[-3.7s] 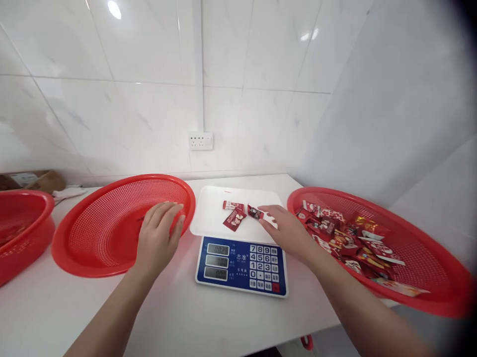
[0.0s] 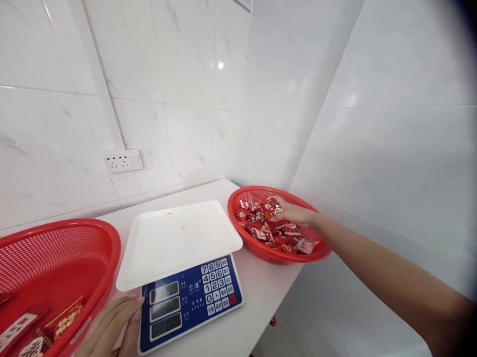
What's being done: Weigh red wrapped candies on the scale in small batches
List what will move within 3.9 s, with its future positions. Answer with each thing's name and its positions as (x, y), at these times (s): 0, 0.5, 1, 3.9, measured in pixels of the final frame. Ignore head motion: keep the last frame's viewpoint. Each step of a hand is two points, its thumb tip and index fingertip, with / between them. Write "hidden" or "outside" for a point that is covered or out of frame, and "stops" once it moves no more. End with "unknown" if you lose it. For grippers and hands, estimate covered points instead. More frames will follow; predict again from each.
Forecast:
red candy packet with yellow label: hidden (265, 216) (203, 224) (171, 246)
slim dark red candy with white label: (273, 207) (272, 206) (214, 206) (203, 230)
left hand: (134, 314)/(141, 300) (131, 317)/(138, 305) (129, 318)/(138, 310) (111, 309)/(114, 298)
right hand: (272, 219)/(266, 199) (264, 215)/(266, 195) (205, 222)/(202, 206) (251, 204)/(248, 202)

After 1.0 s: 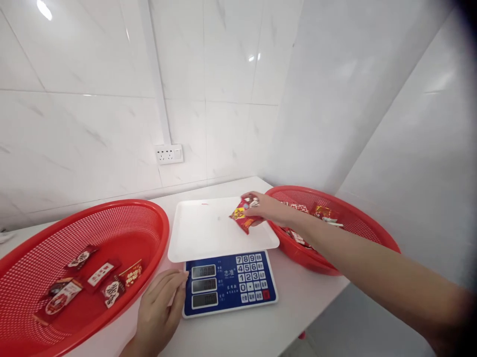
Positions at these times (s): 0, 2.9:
red candy packet with yellow label: (241, 216) (211, 231)
slim dark red candy with white label: (250, 200) (238, 222)
left hand: (181, 282)/(188, 278) (167, 272)/(168, 264)
right hand: (243, 214)/(240, 199) (291, 203)/(288, 201)

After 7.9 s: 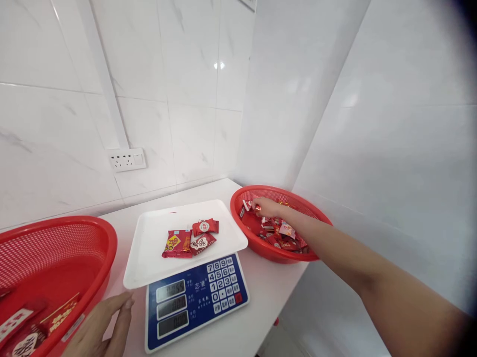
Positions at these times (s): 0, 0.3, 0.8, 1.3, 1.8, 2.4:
red candy with round white logo: (206, 227) (206, 227) (206, 227) (204, 227) (210, 208) (199, 206)
small red candy with lettering: (256, 208) (249, 196) (182, 221) stops
right hand: (260, 213)/(257, 212) (248, 198)/(245, 196) (204, 217)/(193, 203) (213, 223)/(203, 221) (217, 207)/(213, 203) (206, 207)/(202, 207)

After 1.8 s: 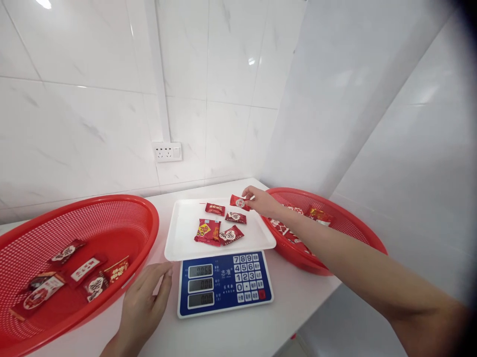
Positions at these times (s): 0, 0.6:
red candy with round white logo: (240, 202) (230, 200)
right hand: (246, 203)/(243, 199) (235, 201)/(231, 201)

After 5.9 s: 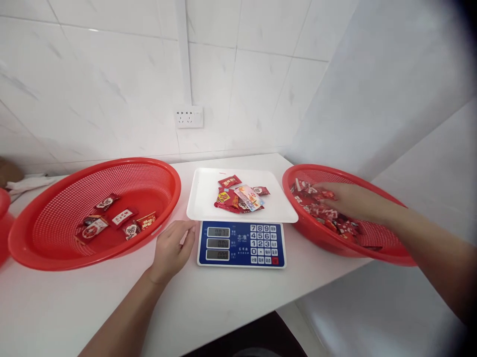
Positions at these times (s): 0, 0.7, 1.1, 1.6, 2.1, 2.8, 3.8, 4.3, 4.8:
red candy with round white logo: hidden hidden hidden hidden (246, 191) (246, 191) (246, 191) (246, 190) (274, 177)
pale orange and white candy packet: (249, 197) (249, 197) (249, 197) (247, 194) (264, 169) (264, 192) (274, 188) (278, 203) (278, 203)

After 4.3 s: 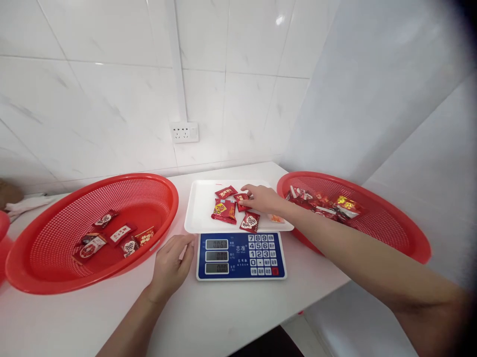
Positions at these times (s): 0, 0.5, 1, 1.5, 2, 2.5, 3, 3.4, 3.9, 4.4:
slim dark red candy with white label: (257, 197) (258, 194) (260, 194) (260, 194) (244, 193) stops
dark red candy with large white label: (250, 222) (250, 222) (250, 222) (250, 222) (250, 222) (241, 226) (240, 225) (241, 218) stops
red candy with round white logo: (242, 200) (267, 188) hidden hidden hidden hidden hidden hidden hidden hidden
pale orange and white candy packet: (276, 217) (276, 217) (276, 217) (262, 215) stops
left hand: (191, 244)/(196, 240) (190, 245)/(197, 240) (191, 245)/(197, 241) (191, 245)/(197, 241) (191, 245)/(198, 239) (189, 245)/(197, 239) (190, 245)/(197, 240) (190, 245)/(197, 239) (191, 245)/(197, 239) (191, 239)/(193, 228)
right hand: (239, 201)/(241, 191) (269, 193)/(270, 194) (283, 203)/(275, 198) (267, 210)/(259, 207) (248, 192)/(240, 187) (255, 230)/(244, 227) (250, 226)/(242, 224) (269, 211)/(259, 204) (319, 209)/(314, 198) (293, 245)/(291, 247)

